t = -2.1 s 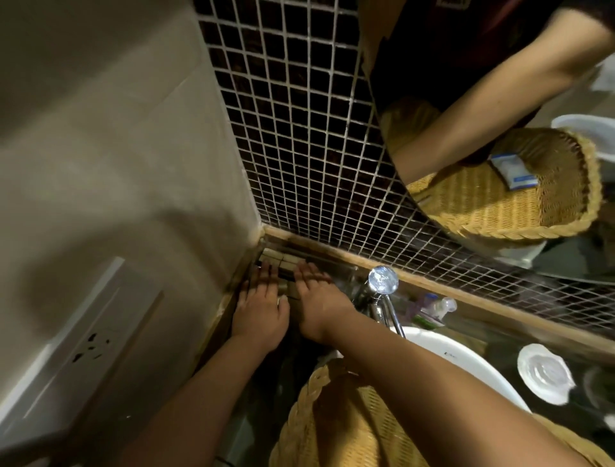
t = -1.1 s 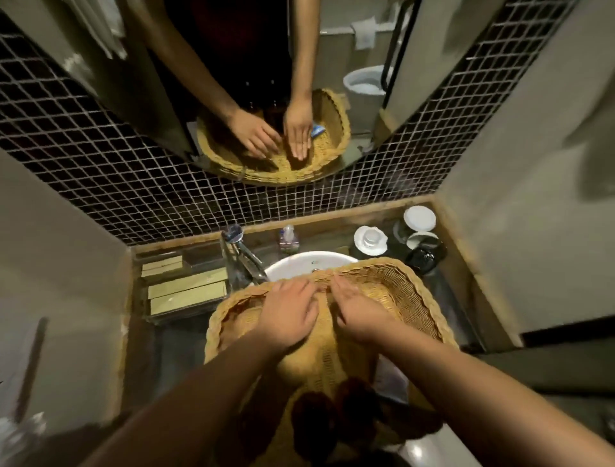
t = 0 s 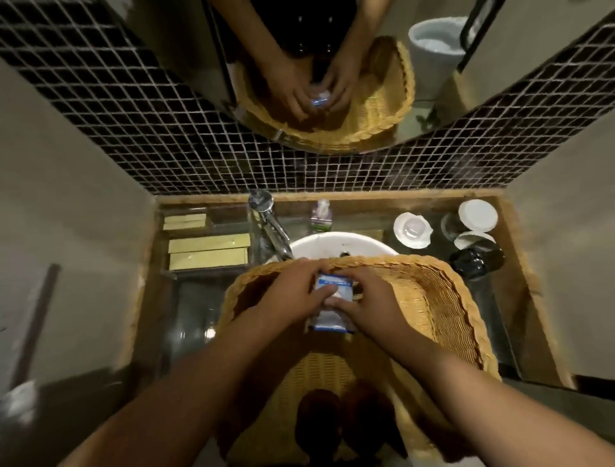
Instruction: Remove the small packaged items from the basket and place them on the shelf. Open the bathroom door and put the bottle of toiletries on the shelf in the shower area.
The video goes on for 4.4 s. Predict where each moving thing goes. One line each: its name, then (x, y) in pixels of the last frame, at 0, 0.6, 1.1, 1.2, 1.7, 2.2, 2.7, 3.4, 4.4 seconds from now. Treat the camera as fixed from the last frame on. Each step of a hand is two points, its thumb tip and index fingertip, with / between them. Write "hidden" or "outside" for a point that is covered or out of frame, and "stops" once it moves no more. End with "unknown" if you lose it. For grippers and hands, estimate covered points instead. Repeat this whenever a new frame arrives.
small blue and white packet: (332, 303) (216, 212) (210, 199) (207, 200) (217, 214) (222, 219) hidden hidden hidden
left hand: (336, 284)/(331, 270) (211, 198)/(200, 179) (196, 203)/(198, 192) (195, 206)/(197, 197) (200, 219)/(206, 210) (208, 226)/(209, 223) (219, 246)/(218, 225) (232, 194)/(220, 157) unknown
right hand: (325, 299)/(333, 273) (222, 205)/(223, 187) (224, 212)/(213, 186) (224, 211)/(210, 188) (227, 249)/(225, 210) (229, 251)/(236, 211) (228, 255)/(236, 215) (267, 229)/(267, 175) unknown

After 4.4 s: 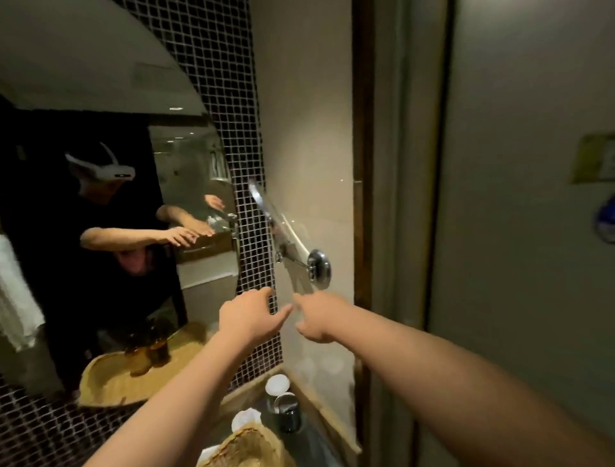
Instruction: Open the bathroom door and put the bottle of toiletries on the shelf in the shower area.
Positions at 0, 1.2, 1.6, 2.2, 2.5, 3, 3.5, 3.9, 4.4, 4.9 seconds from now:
frosted glass shower door: (529, 250) (558, 307) (538, 315) (541, 344) (563, 368) outside outside outside outside outside
left hand: (294, 302)/(275, 289) (473, 429)/(469, 388) (452, 422)/(470, 394) (467, 449)/(490, 424) outside outside outside outside outside outside
right hand: (300, 321)/(296, 296) (477, 440)/(481, 447) (467, 410)/(468, 412) (491, 452)/(489, 426) outside/(525, 466) outside outside outside unknown

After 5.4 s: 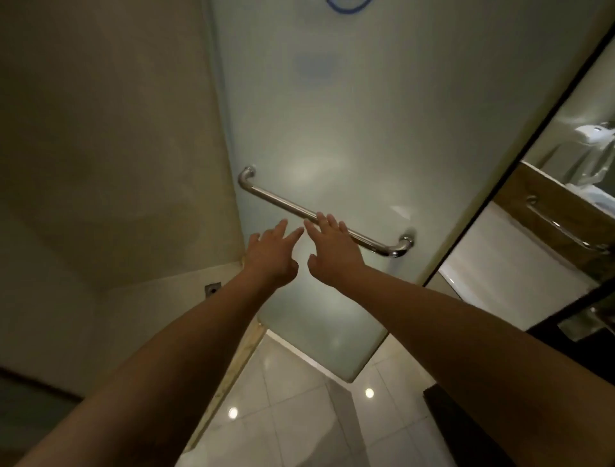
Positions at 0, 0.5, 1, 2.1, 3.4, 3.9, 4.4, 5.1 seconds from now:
amber pump bottle with yellow label: hidden hidden outside outside hidden outside (89, 166) (91, 115)
amber pump bottle with dark label: hidden hidden outside outside hidden (13, 265) (139, 151) (128, 107)
left hand: (294, 260)/(300, 223) outside outside outside unknown
right hand: (311, 254)/(308, 215) (39, 376)/(8, 323) outside outside unknown

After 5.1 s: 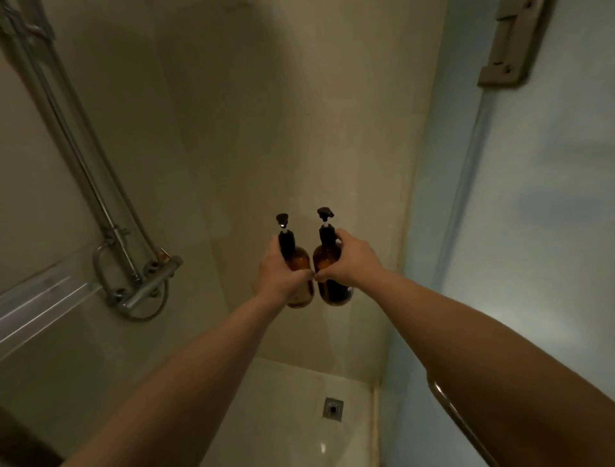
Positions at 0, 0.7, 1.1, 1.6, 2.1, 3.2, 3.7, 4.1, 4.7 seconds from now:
amber pump bottle with yellow label: (296, 273) (216, 218) (170, 209) (56, 225) (11, 263) (18, 283) (23, 288) (18, 292) outside
amber pump bottle with dark label: (332, 271) (242, 211) (196, 201) (102, 209) (53, 234) (54, 263) (58, 261) (55, 264) (30, 278)
left hand: (317, 273)/(294, 245) (235, 210)/(206, 191) (188, 199)/(158, 182) (83, 208)/(32, 198) (37, 245)/outside (44, 274)/outside (32, 276)/(5, 255) (26, 280)/(2, 258) outside
right hand: (310, 277)/(331, 234) (227, 215)/(235, 191) (182, 206)/(186, 178) (92, 216)/(83, 192) (33, 238)/(30, 222) (47, 268)/(34, 242) (66, 267)/(30, 260) (62, 266)/(23, 255) (33, 285)/outside

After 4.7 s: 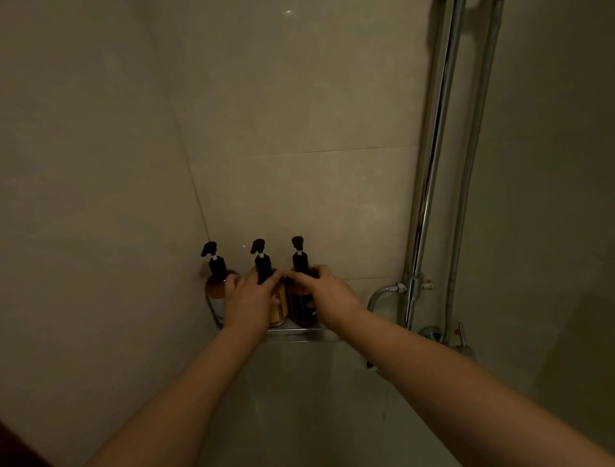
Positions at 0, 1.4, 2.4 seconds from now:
left hand: (275, 294)/(278, 264) (256, 315)/(245, 269) (269, 314)/(260, 273)
right hand: (302, 301)/(288, 269) (310, 328)/(284, 280) (298, 322)/(288, 271)

